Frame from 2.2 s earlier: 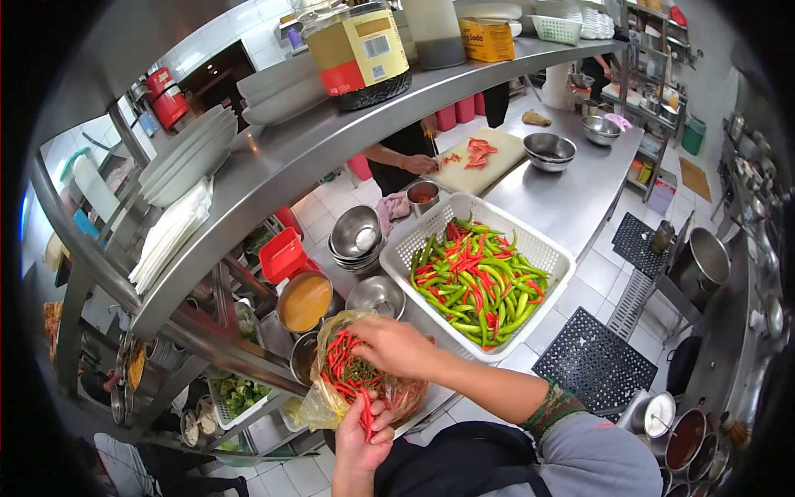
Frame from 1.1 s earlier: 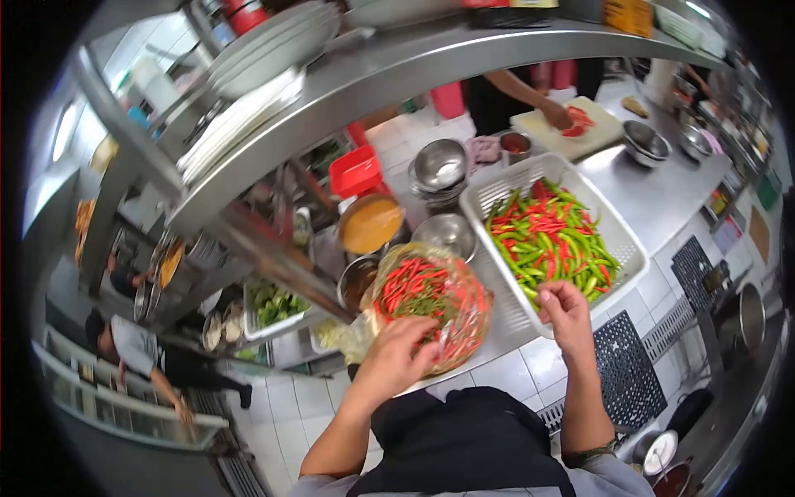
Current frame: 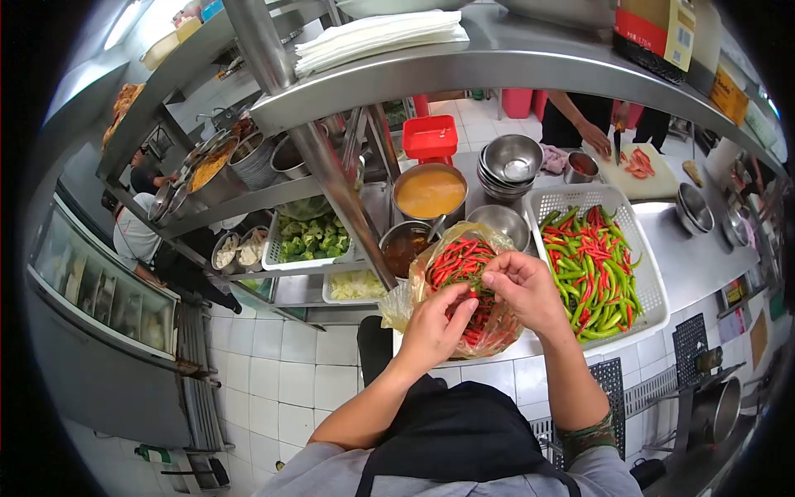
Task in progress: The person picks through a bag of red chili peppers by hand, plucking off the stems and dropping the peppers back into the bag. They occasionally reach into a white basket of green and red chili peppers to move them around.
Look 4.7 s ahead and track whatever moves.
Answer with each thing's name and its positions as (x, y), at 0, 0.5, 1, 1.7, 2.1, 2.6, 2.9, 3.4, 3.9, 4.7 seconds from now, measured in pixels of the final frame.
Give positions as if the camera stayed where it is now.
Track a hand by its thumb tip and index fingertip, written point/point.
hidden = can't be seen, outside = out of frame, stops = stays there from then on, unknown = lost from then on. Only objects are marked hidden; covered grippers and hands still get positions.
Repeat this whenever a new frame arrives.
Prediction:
handful of red chili peppers: (473, 293) (470, 289) (420, 298) (419, 307) (419, 312) (453, 320) (474, 325) (431, 351) (413, 316) (402, 306)
left hand: (473, 303)/(470, 288) (471, 297)/(467, 288) (431, 297)/(433, 299) (458, 282)/(461, 298) (412, 288)/(427, 311) (467, 288)/(477, 295) (478, 328)/(471, 347) (439, 325)/(434, 344) (426, 316)/(440, 307) (413, 302)/(419, 300)
right hand: (487, 274)/(486, 274) (477, 285)/(483, 284) (476, 313)/(481, 305) (483, 275)/(487, 272) (476, 311)/(484, 306) (479, 313)/(478, 294) (483, 315)/(482, 315) (453, 328)/(457, 325) (466, 300)/(461, 295) (463, 302)/(463, 291)

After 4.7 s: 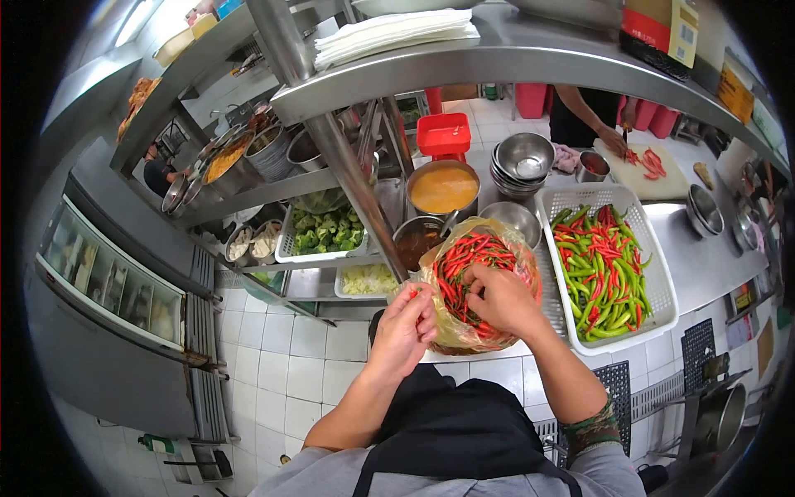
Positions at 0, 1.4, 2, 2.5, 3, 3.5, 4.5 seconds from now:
handful of red chili peppers: (414, 296) hidden (414, 306) (438, 295) (464, 354) (441, 339) hidden
left hand: (424, 291)/(431, 290) (467, 274)/(465, 280) (408, 278)/(421, 291) (456, 284)/(460, 287) (479, 330)/(480, 346) (445, 313)/(456, 328) (436, 287)/(438, 291)
right hand: (474, 295)/(474, 283) (480, 291)/(484, 287) (446, 284)/(450, 281) (476, 275)/(476, 274) (483, 319)/(484, 319) (489, 288)/(487, 278) (468, 296)/(459, 291)

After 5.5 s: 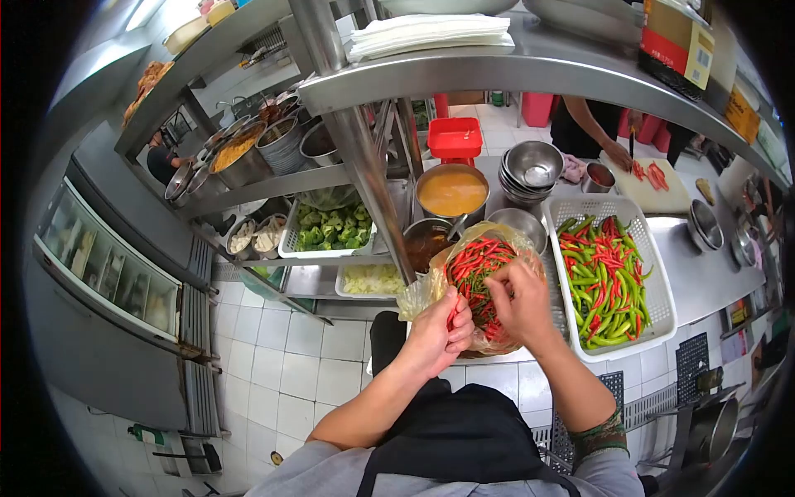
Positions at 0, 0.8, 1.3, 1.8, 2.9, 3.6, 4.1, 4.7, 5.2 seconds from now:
handful of red chili peppers: (452, 317) (445, 325) (481, 339) (465, 330) hidden (461, 335) (471, 322) (467, 335) (466, 325)
left hand: (450, 288)/(457, 310) (446, 295)/(459, 310) (488, 307)/(498, 328) (466, 302)/(475, 318) (493, 308)/(499, 319) (459, 297)/(470, 315) (466, 286)/(482, 300) (474, 305)/(479, 315) (468, 297)/(482, 300)
right hand: (487, 283)/(499, 283) (487, 256)/(485, 248) (500, 303)/(501, 304) (493, 295)/(504, 284) (502, 308)/(506, 308) (478, 264)/(475, 258) (495, 284)/(498, 283) (494, 275)/(491, 264) (495, 265)/(497, 261)

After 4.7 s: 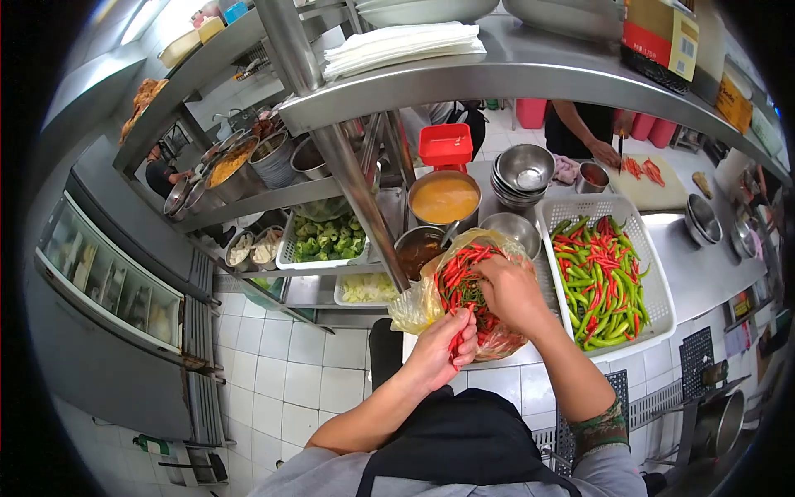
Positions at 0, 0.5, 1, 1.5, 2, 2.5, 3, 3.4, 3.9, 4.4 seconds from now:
plastic bag of red chili peppers: (476, 292) (476, 292) (476, 292) (476, 292) (476, 292) (476, 292) (480, 295) (471, 308) (476, 294) (477, 293)
handful of red chili peppers: (457, 342) (456, 331) (468, 323) (464, 342) (515, 343) (620, 242) hidden hidden hidden hidden
left hand: (463, 311)/(468, 321) (457, 304)/(471, 306) (467, 294)/(476, 307) (473, 312)/(476, 329) (530, 318)/(538, 330) (608, 221)/(596, 219) (494, 339)/(494, 318) (497, 354)/(496, 339) (493, 333)/(491, 315) (506, 345)/(505, 329)
right hand: (483, 281)/(480, 270) (483, 272)/(485, 268) (482, 329)/(486, 323) (486, 307)/(492, 306) (573, 312)/(569, 311) (574, 360)/(573, 359) (545, 305)/(544, 304) (507, 306)/(506, 300) (531, 300)/(533, 285) (511, 295)/(514, 285)

